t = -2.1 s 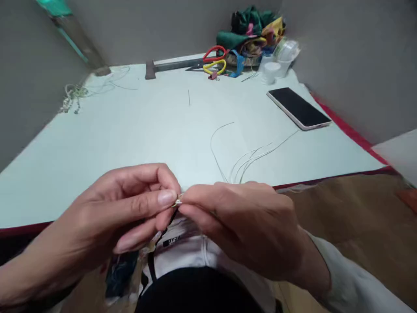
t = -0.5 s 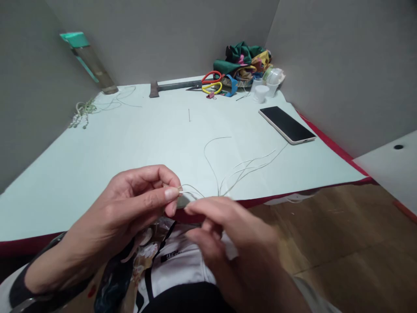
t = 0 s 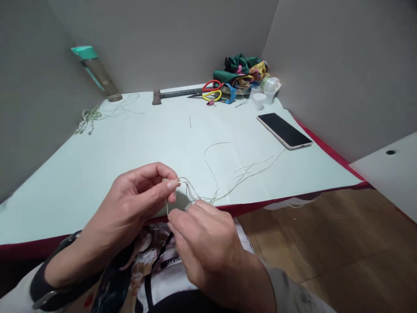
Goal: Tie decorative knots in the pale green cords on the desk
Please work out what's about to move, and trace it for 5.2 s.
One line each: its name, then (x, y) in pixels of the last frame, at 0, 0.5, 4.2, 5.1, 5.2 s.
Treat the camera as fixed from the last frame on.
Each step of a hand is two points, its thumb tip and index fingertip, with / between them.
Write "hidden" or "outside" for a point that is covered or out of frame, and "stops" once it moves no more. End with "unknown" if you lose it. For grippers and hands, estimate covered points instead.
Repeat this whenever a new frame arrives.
pale green cord bundle with braided loop: (182, 183) (184, 193) (164, 189) (165, 186) (166, 186)
left hand: (189, 181)/(177, 188) (178, 192)/(176, 203) (155, 171)/(147, 193) (151, 178)/(152, 180) (150, 177)/(150, 183)
right hand: (178, 223)/(169, 235) (182, 206)/(166, 209) (234, 150)/(230, 149) unknown

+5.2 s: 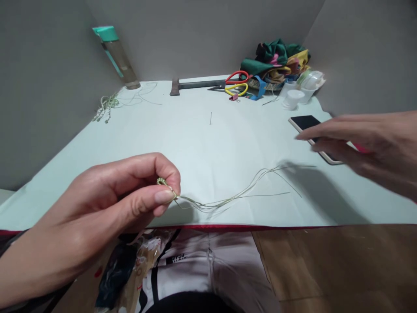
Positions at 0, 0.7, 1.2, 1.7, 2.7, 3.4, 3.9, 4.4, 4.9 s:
pale green cord bundle with braided loop: (184, 198) (179, 197) (181, 199) (180, 199) (169, 203) (177, 214) (167, 206) (165, 222) (164, 247)
left hand: (167, 188)/(165, 190) (178, 181)/(173, 202) (177, 184)/(172, 205) (173, 185)/(167, 201) (158, 199)/(163, 200) (161, 191)/(161, 200) (174, 192)/(173, 206) (162, 200)/(165, 217) (167, 203)/(159, 245)
right hand: (306, 145)/(298, 148) (186, 191)/(178, 203) (193, 189)/(186, 207) (189, 192)/(190, 211) unknown

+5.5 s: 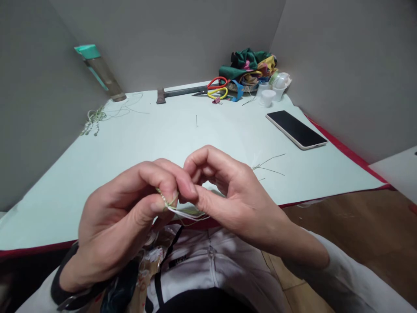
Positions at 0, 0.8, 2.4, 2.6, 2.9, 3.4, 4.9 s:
pale green cord bundle with braided loop: (176, 211) (179, 173) (190, 151) (186, 150) (186, 154) (187, 159) (205, 164)
left hand: (171, 190)/(175, 209) (179, 163)/(176, 176) (194, 142)/(190, 151) (192, 144)/(189, 153) unknown

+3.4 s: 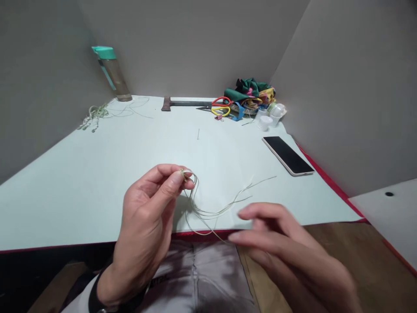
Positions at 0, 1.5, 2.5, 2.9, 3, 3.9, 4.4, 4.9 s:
pale green cord bundle with braided loop: (191, 174) (207, 181) (204, 186) stops
left hand: (188, 166)/(188, 176) (205, 176)/(205, 182) (198, 184)/(201, 190) (201, 184)/(207, 189) (201, 185)/(207, 189) (196, 184)/(206, 186) (195, 186)/(203, 188) (196, 185)/(201, 188)
right hand: (240, 241)/(225, 245) (210, 198)/(201, 204) (210, 190)/(208, 197) (211, 195)/(213, 199) (211, 195)/(214, 197) (200, 191)/(212, 195) (196, 194)/(212, 198) (199, 194)/(220, 194)

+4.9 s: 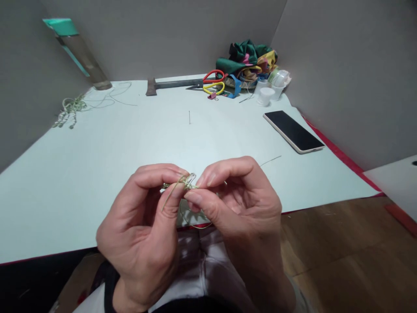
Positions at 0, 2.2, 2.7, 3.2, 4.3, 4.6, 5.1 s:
pale green cord bundle with braided loop: (188, 181) (168, 190) (164, 181) (168, 180) (192, 153) (196, 158) (193, 163)
left hand: (180, 179)/(184, 183) (167, 182)/(172, 195) (162, 174)/(169, 188) (165, 172)/(168, 188) (188, 152)/(184, 163) (192, 153)/(187, 168) (188, 140)/(187, 161)

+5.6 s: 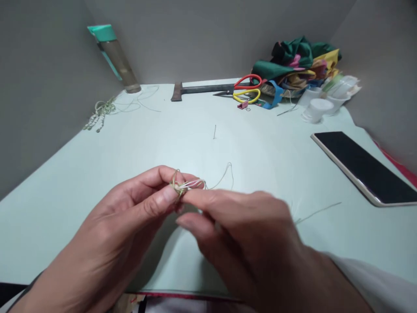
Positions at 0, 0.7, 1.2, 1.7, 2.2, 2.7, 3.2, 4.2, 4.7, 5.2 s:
pale green cord bundle with braided loop: (185, 186) (185, 189) (184, 191) (186, 196) (186, 201) (185, 199) (185, 201) (182, 186) (185, 190) (186, 194)
left hand: (191, 185)/(192, 194) (186, 186)/(183, 185) (179, 189)/(180, 200) (186, 190)/(184, 204) (174, 182)/(175, 194) (187, 189)/(183, 203) (185, 190)/(178, 203) (179, 185)/(178, 199) (188, 184)/(182, 199) (181, 188)/(176, 198)
right hand: (185, 209)/(178, 221) (170, 223)/(183, 250) (175, 244)/(194, 265) (167, 253)/(178, 271) (187, 190)/(180, 192) (195, 172)/(195, 185) (195, 165)/(195, 182) (165, 244)/(168, 254) (188, 269)/(178, 293) (184, 217)/(190, 218)

